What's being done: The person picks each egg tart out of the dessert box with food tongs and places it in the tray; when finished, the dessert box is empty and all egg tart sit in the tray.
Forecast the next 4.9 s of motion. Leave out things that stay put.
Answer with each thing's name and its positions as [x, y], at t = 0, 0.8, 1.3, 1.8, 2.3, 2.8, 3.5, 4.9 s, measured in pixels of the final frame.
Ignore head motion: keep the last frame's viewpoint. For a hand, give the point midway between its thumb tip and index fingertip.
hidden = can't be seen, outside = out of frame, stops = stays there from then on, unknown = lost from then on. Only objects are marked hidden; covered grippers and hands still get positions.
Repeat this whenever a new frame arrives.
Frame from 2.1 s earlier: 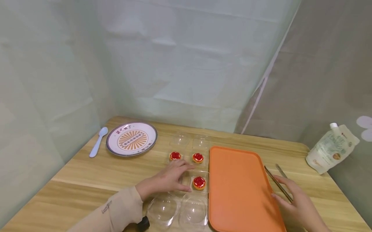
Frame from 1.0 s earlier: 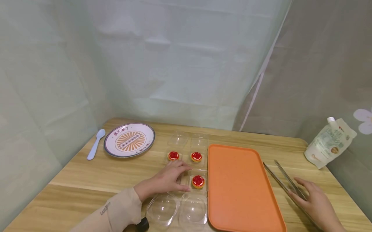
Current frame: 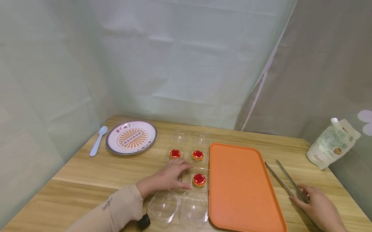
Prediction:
metal food tongs: [292, 187] [294, 187] [294, 186] [302, 180] [304, 170] [290, 171] [262, 177] [234, 179]
right hand: [288, 193] [291, 193] [294, 192] [301, 187] [298, 175] [287, 177] [261, 183] [231, 185]

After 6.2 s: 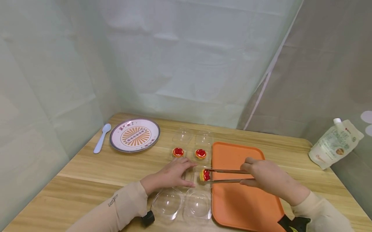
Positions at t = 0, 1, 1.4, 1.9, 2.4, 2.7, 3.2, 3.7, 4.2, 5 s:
metal food tongs: [239, 177] [261, 177] [271, 183] [273, 187] [268, 185] [268, 185] [265, 179] [250, 173] [230, 175] [210, 175]
red-topped egg tart: [205, 175] [224, 173] [235, 179] [235, 185] [229, 183] [229, 185] [229, 185] [229, 185] [229, 185] hidden
left hand: [190, 176] [190, 176] [190, 176] [190, 176] [190, 176] [190, 176] [190, 173] [175, 170] [166, 171] [165, 173]
right hand: [235, 181] [257, 183] [269, 190] [270, 195] [265, 191] [265, 191] [265, 186] [246, 177] [227, 179] [206, 177]

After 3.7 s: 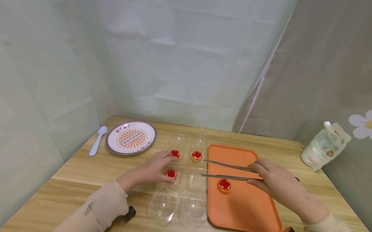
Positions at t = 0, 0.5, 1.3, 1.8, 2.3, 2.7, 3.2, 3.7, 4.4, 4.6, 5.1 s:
metal food tongs: [244, 173] [224, 176] [205, 176] stops
left hand: [171, 171] [162, 172] [161, 174] unknown
right hand: [240, 178] [222, 180] [201, 178] stops

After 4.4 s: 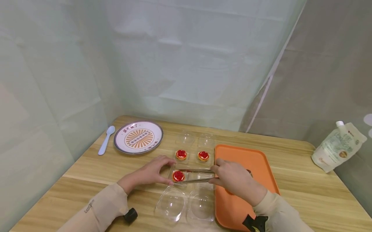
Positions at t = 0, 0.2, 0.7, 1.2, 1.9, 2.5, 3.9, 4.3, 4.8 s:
metal food tongs: [210, 176] [210, 176] [211, 175] [213, 174] [242, 168] [271, 174] [286, 196] [282, 188] [266, 175]
red-topped egg tart: [178, 176] [179, 176] [180, 176] [180, 175] [205, 165] [231, 168] [245, 187] stops
right hand: [206, 179] [207, 180] [208, 180] [208, 179] [235, 173] [264, 180] [283, 200] [282, 194] [264, 180]

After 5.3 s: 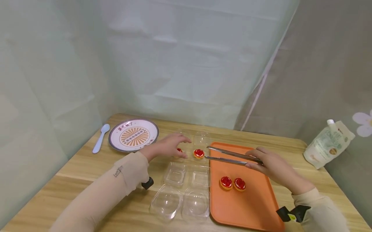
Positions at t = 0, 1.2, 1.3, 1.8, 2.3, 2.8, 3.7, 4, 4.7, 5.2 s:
metal food tongs: [242, 160] [229, 153] [229, 153] [226, 152] [227, 151] [234, 151] [253, 154] [259, 160] [269, 170] [269, 172]
red-topped egg tart: [199, 153] [199, 153] [199, 153] [199, 153] [199, 152] [203, 149] [220, 151] [225, 156] [235, 165] [236, 167]
left hand: [183, 150] [190, 152] stops
right hand: [240, 163] [223, 155] [223, 156] [220, 155] [220, 154] [226, 153] [246, 158] [251, 163] [261, 175] [263, 176]

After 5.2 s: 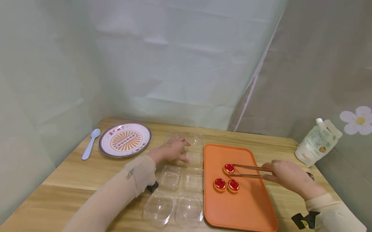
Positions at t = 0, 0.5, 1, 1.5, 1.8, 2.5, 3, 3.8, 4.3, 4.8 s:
metal food tongs: [262, 173] [266, 174] [258, 170] [240, 160] [226, 156] [202, 155] [198, 154] [196, 154] [202, 153] [212, 158]
red-topped egg tart: hidden [170, 156] [170, 156] [170, 156] [170, 156] [170, 156] [170, 156] [170, 156] [173, 153] [181, 154]
left hand: [184, 154] [179, 151] [168, 149] [164, 152] stops
right hand: [257, 177] [262, 178] [255, 174] [236, 164] [222, 159] [197, 157] [192, 158] [191, 158] [196, 158] [207, 163]

